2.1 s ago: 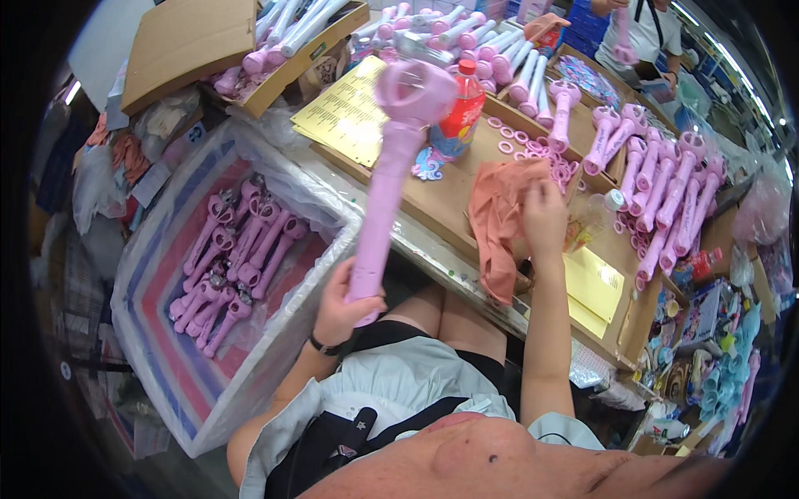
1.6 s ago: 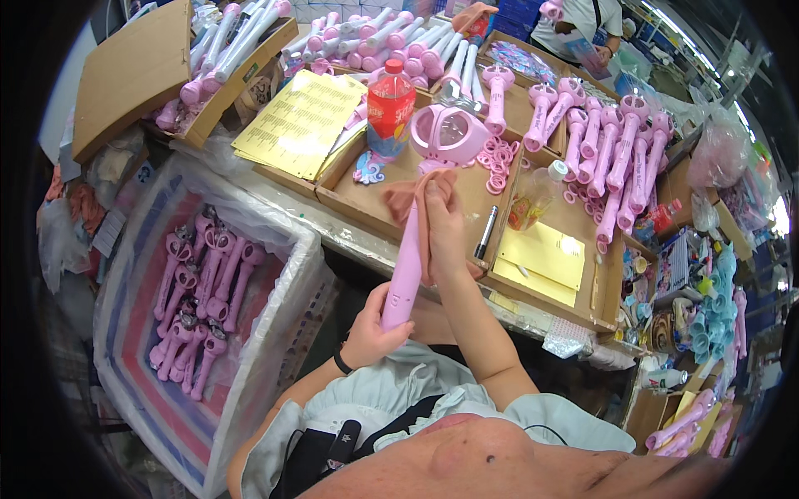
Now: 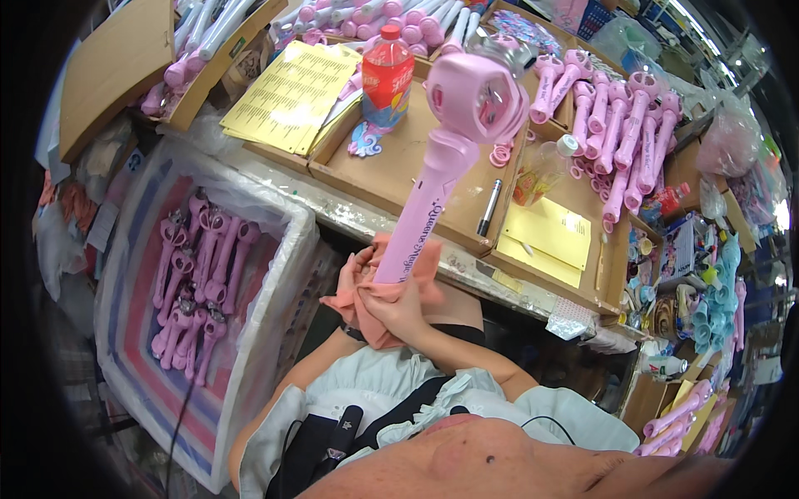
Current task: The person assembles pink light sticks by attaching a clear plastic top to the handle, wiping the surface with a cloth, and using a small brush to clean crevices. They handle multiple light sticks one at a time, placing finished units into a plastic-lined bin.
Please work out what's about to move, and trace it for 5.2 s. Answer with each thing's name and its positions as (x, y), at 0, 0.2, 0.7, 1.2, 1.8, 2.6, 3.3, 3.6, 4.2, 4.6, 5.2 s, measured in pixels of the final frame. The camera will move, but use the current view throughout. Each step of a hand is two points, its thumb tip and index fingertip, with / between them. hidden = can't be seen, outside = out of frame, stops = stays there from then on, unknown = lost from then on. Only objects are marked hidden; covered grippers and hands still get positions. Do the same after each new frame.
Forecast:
pink light stick with silver crown: (437, 185) (411, 178) (324, 227) (331, 225) (360, 231) (400, 264) (400, 277) (390, 285) (388, 281) (395, 227) (408, 234)
salmon-colored cloth: (375, 289) (389, 309) (391, 330) (410, 324) (417, 286) (446, 261) (459, 270) (457, 270) (410, 278) (457, 220) (436, 205)
yellow toothbrush: hidden (592, 265) (592, 265) (592, 265) (592, 265) (592, 265) (592, 265) (592, 265) (592, 265) (592, 265) (630, 242)
left hand: (352, 256)/(370, 249) (347, 233)/(367, 222) (273, 214)/(325, 176) (280, 200)/(316, 185) (340, 193)/(365, 187) (416, 282)/(390, 233) (421, 283)/(407, 228) (364, 241)/(436, 271) (372, 242)/(401, 231) (384, 275)/(398, 265) (408, 295)/(407, 265)
right hand: (357, 288)/(371, 250) (382, 301)/(389, 262) (436, 310)/(377, 317) (415, 289)/(385, 311) (441, 264)/(445, 245) (445, 189)/(466, 152) (473, 219)/(457, 187) (481, 220)/(478, 193) (432, 226)/(453, 196) (477, 144)/(490, 128) (622, 259)/(628, 256)

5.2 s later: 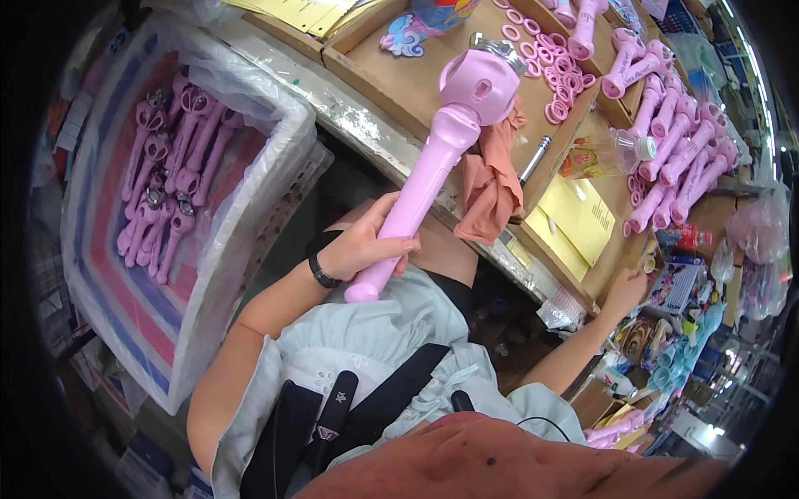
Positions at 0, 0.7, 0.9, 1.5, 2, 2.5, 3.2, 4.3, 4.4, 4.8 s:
yellow toothbrush: (643, 259) (454, 191) (444, 199) (431, 222) (449, 213) (459, 193) (522, 210) (455, 225) stops
clear bottle with white cap: (604, 155) (604, 155) (604, 155) (604, 155) (604, 155) (604, 155) (604, 155) (598, 150) (587, 161) (584, 155)
left hand: (412, 246)/(417, 203) (407, 248)/(417, 211) (407, 248)/(417, 211) (406, 246)/(416, 210) (388, 205)/(411, 217) (387, 204)/(412, 213) (383, 194)/(423, 203) (419, 242)/(426, 249) (419, 243)/(426, 250) (416, 241)/(428, 237)
right hand: (628, 271)/(633, 269) (475, 229)/(455, 207) (477, 225)/(456, 206) (474, 226)/(453, 212) (474, 217)/(456, 214) (483, 199)/(467, 193) (527, 215)/(516, 198) (576, 154)/(617, 135) (569, 169)/(609, 141) (577, 166)/(583, 144)

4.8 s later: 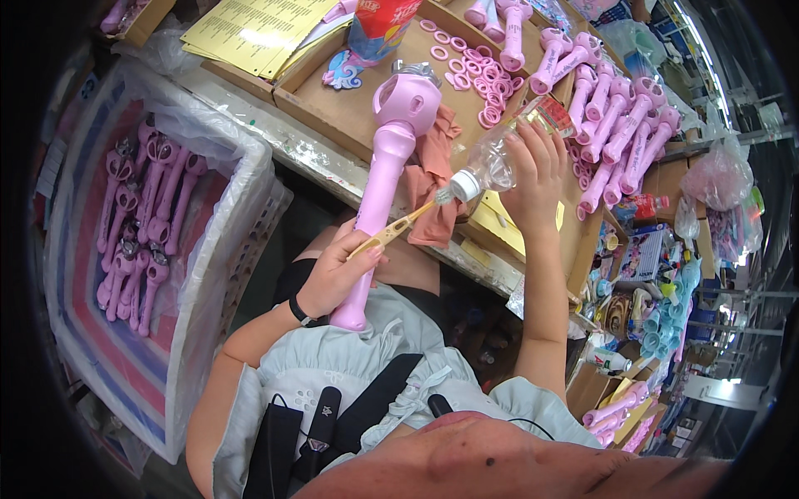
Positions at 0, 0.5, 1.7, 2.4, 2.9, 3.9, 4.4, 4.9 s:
yellow toothbrush: (401, 225) (397, 226) (393, 223) (457, 203) (408, 216) (411, 193) (400, 217) (391, 233)
clear bottle with white cap: (514, 147) (509, 152) (541, 143) stops
left hand: (374, 251)/(385, 247) (372, 252)/(385, 248) (366, 244)/(370, 253) (360, 238)/(378, 220) (352, 227)/(365, 209) (350, 232)/(367, 232) stops
right hand: (511, 158)/(509, 136) (508, 163)/(501, 144) (521, 145)/(560, 137) (471, 205)/(454, 190) (441, 219)/(418, 207) (442, 203)/(418, 184) (440, 217)/(412, 209) (439, 220)/(412, 209)

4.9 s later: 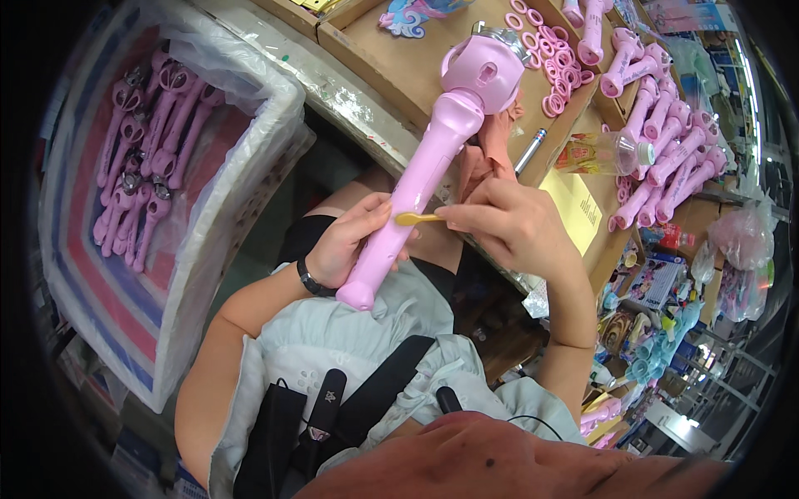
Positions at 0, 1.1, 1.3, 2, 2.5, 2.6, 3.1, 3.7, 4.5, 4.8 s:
pink light stick with silver crown: (429, 165) (430, 164) (430, 163) (434, 170) (425, 164) (427, 163) (423, 159) (422, 159) (431, 149) (429, 153)
salmon-colored cloth: (488, 157) (488, 157) (491, 166) (454, 137) (503, 124) (526, 115) (435, 179) (437, 181) (505, 123) (505, 123)
yellow toothbrush: (436, 218) (540, 186) (542, 193) (444, 170) (520, 110) (587, 128) (378, 258) (377, 256) (607, 246) (603, 245)
left hand: (383, 205)/(401, 206) (384, 204)/(408, 213) (387, 198)/(414, 209) (392, 202)/(416, 209) (378, 197)/(406, 218) (383, 200)/(406, 218) (352, 178)/(403, 194) (339, 174)/(395, 194) (377, 216)/(417, 195) (387, 239)/(402, 210)
right hand: (490, 215)/(466, 198) (506, 192)/(541, 161) (497, 210)/(505, 202) (430, 168)/(445, 160) (508, 122)/(516, 125) (564, 125)/(559, 124) (382, 248)/(396, 235) (380, 245)/(385, 234) (603, 249)/(601, 249) (592, 256)/(597, 258)

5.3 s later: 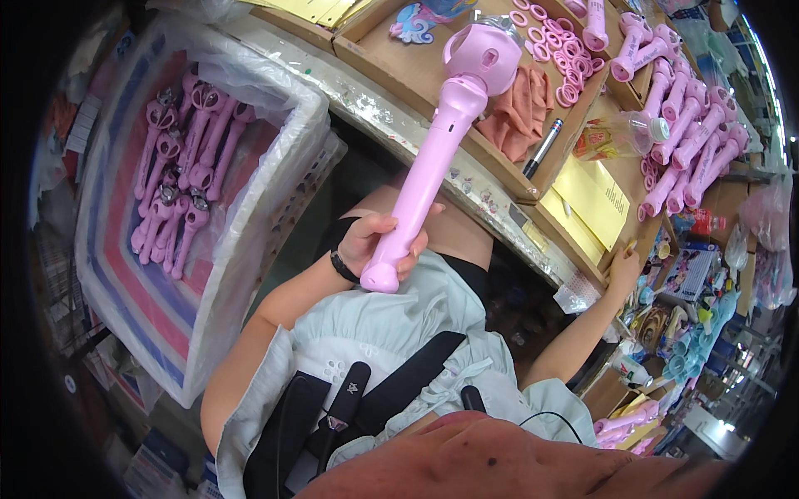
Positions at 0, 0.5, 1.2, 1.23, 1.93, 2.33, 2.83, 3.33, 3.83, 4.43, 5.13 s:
salmon-colored cloth: (517, 115) (517, 115) (517, 115) (517, 115) (517, 115) (517, 115) (517, 115) (517, 115) (517, 115) (502, 131) (499, 130)
yellow toothbrush: (628, 243) (635, 242) (523, 189) (491, 188) (459, 176) (446, 185) (465, 154) (465, 153) (538, 99) (510, 182) (428, 187)
left hand: (388, 216)/(438, 208) (403, 189)/(450, 188) (402, 176)/(446, 196) (402, 176)/(445, 198) (398, 181)/(443, 202) (398, 182)/(446, 203) (399, 182)/(445, 205) (397, 181)/(444, 205) (398, 179)/(446, 203) (400, 181)/(442, 206) (404, 184)/(437, 215)
right hand: (623, 248)/(628, 252) (624, 250)/(629, 255) (552, 217)/(548, 196) (516, 216)/(503, 194) (482, 187)/(479, 180) (477, 192)/(474, 186) (492, 168)/(492, 161) (490, 163)/(492, 155) (529, 119)/(539, 99) (478, 194)/(478, 178) (431, 190)/(431, 177)

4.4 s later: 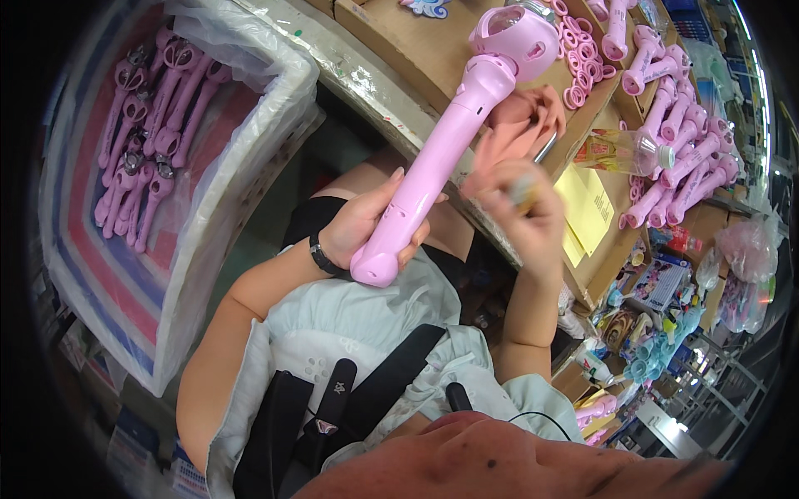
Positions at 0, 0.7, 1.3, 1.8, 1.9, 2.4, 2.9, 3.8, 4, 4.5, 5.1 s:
pink light stick with silver crown: (449, 140) (449, 144) (448, 145) (451, 146) (450, 143) (450, 145) (457, 132) (494, 149) (485, 157) (435, 196) (438, 204)
salmon-colored cloth: (518, 135) (512, 131) (514, 118) (526, 103) (514, 122) (552, 131) (556, 140) stops
yellow toothbrush: (524, 196) (432, 189) (479, 143) (513, 100) (463, 159) (628, 149) (622, 239) (613, 271) stops
left hand: (392, 169)/(436, 201) (395, 173)/(429, 211) (396, 172)/(432, 211) (397, 172)/(445, 199) (395, 173)/(437, 206) (392, 171)/(439, 203) (400, 150)/(459, 185) (445, 241)/(449, 174) (431, 260)/(443, 197) (410, 183)/(470, 143) (426, 221)/(467, 168)
right hand: (482, 199)/(484, 181) (429, 186)/(432, 172) (448, 156)/(459, 145) (486, 107)/(494, 98) (451, 161)/(450, 146) (610, 136)/(619, 134) (615, 242)/(622, 242) (511, 234)/(514, 216) (419, 219)/(440, 187) (451, 301)/(412, 253) (452, 273)/(437, 249)

